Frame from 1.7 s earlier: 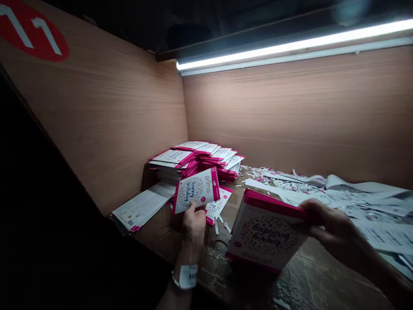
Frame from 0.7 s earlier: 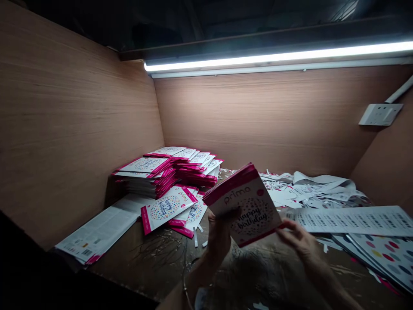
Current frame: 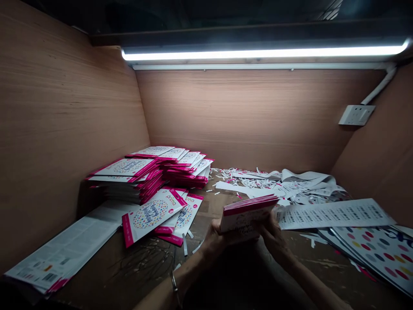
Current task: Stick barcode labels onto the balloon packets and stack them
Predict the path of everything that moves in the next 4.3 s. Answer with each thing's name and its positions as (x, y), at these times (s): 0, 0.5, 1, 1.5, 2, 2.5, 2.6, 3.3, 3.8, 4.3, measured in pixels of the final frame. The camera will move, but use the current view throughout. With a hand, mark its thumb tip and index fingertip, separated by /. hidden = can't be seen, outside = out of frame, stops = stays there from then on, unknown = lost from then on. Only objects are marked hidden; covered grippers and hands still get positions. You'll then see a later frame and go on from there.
stack of pink and white balloon packets: (248, 220) (231, 227) (232, 229) (232, 229) (231, 231) (232, 231) (233, 230) (221, 227) (205, 262) (215, 259)
white paper strip: (240, 189) (240, 189) (242, 193) (245, 196) (249, 200) (233, 210) (235, 217) (230, 216) (220, 238) (222, 243)
white barcode label: hidden hidden hidden hidden hidden (180, 292) (181, 291) (153, 305) hidden hidden
left hand: (242, 235)/(242, 226) (224, 224)/(218, 220) (223, 227)/(217, 223) (224, 227)/(216, 223) (224, 227)/(216, 221) (226, 224)/(227, 219) (226, 223)/(228, 219) (213, 224)/(210, 216) (191, 256)/(194, 239) (204, 257)/(202, 242)
right hand: (254, 221)/(257, 210) (244, 178)/(245, 177) (229, 191)/(231, 188) (231, 187)/(233, 186) (237, 168)/(239, 171) (239, 202)/(244, 203) (239, 211)/(242, 213) (245, 219)/(234, 199) (244, 215)/(247, 222) (240, 217)/(237, 216)

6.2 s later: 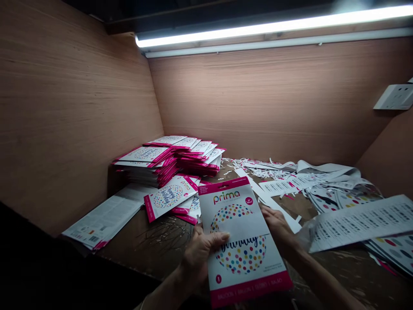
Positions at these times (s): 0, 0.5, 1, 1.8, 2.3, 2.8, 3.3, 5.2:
stack of pink and white balloon packets: (241, 241) (249, 220) (251, 241) (244, 250) (244, 250) (243, 250) (244, 248) (246, 257)
white paper strip: (240, 227) (247, 212) (244, 230) (241, 238) (237, 239) (238, 240) (242, 239) (244, 250)
white barcode label: hidden hidden hidden hidden (163, 294) (155, 294) (157, 287) hidden
left hand: (228, 235)/(217, 219) (216, 214)/(212, 206) (215, 222)/(218, 225) unknown
right hand: (256, 208)/(247, 217) (263, 211)/(258, 211) (264, 231)/(261, 235) (245, 258)/(234, 243) (244, 260)/(235, 247) (245, 261)/(237, 254) (258, 259)/(247, 240) outside

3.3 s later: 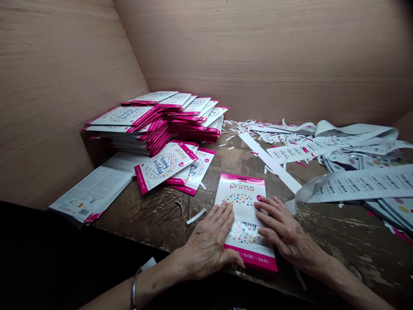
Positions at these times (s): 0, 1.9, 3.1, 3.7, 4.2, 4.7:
stack of pink and white balloon packets: (245, 220) (247, 230) (245, 224) stops
white paper strip: (243, 212) (245, 224) (248, 221) (243, 216) stops
white barcode label: (148, 264) hidden (246, 285) (244, 214) (244, 213) (245, 211)
left hand: (244, 267)/(238, 215) (253, 263)/(247, 233) (249, 258)/(245, 226) (248, 260)/(249, 230) (249, 262)/(247, 228) (248, 258)/(244, 224)
right hand: (259, 231)/(249, 212) outside/(154, 293) (259, 309)/outside (249, 219)/(260, 217) (255, 217)/(259, 216) (254, 219)/(262, 217)

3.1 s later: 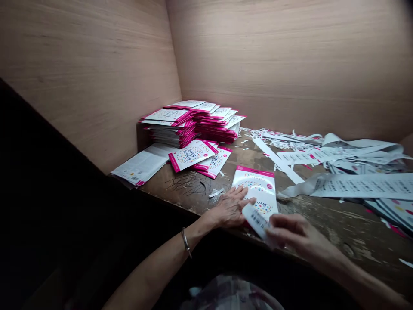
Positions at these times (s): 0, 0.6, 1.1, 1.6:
white barcode label: (256, 221) (255, 190) stops
right hand: (265, 230)/(279, 242) (260, 193)/(268, 193) (264, 195)/(267, 192) (263, 198)/(270, 197)

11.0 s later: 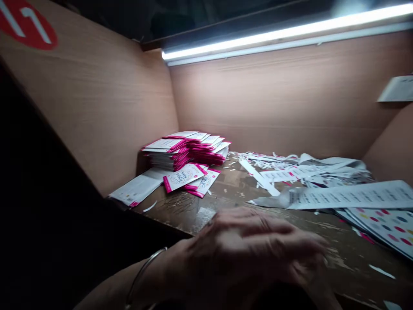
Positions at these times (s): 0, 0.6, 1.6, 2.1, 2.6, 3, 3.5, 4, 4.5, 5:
single pink and white balloon packet: (185, 177) (185, 177) (197, 178) hidden hidden hidden hidden hidden hidden hidden
small bunch of pink and white balloon packets: (204, 183) (204, 183) (197, 182) (216, 179) (236, 184) (239, 189) (240, 187) (243, 187) (249, 193) (248, 194)
single pink and white balloon packet: hidden hidden hidden hidden hidden (215, 145) (216, 145) (235, 169) (228, 186) (228, 187)

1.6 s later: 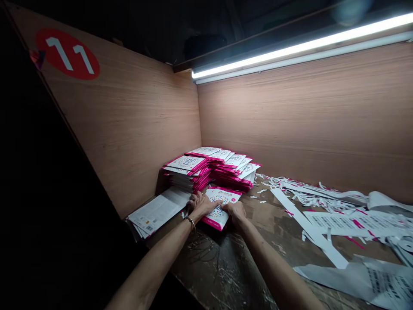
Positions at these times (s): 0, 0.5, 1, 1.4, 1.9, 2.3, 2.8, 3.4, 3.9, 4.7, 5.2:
small bunch of pink and white balloon packets: (219, 209) (246, 220) (276, 236) (278, 240) (280, 237) (285, 238) (296, 252) (295, 255) (278, 238) (265, 257) (259, 262)
single pink and white balloon packet: hidden hidden hidden (244, 169) (244, 169) (287, 232) (272, 255) (274, 260) (278, 246) (268, 258) (260, 261)
left hand: (220, 200)/(204, 197) (238, 220)/(228, 202) (262, 250)/(244, 214) (232, 177)/(232, 167) (242, 175)/(240, 173) (237, 191)/(239, 194) (243, 191)/(241, 204) (256, 197)/(249, 203) (255, 217)/(259, 213) (259, 244)/(258, 234) (248, 247)/(245, 240)

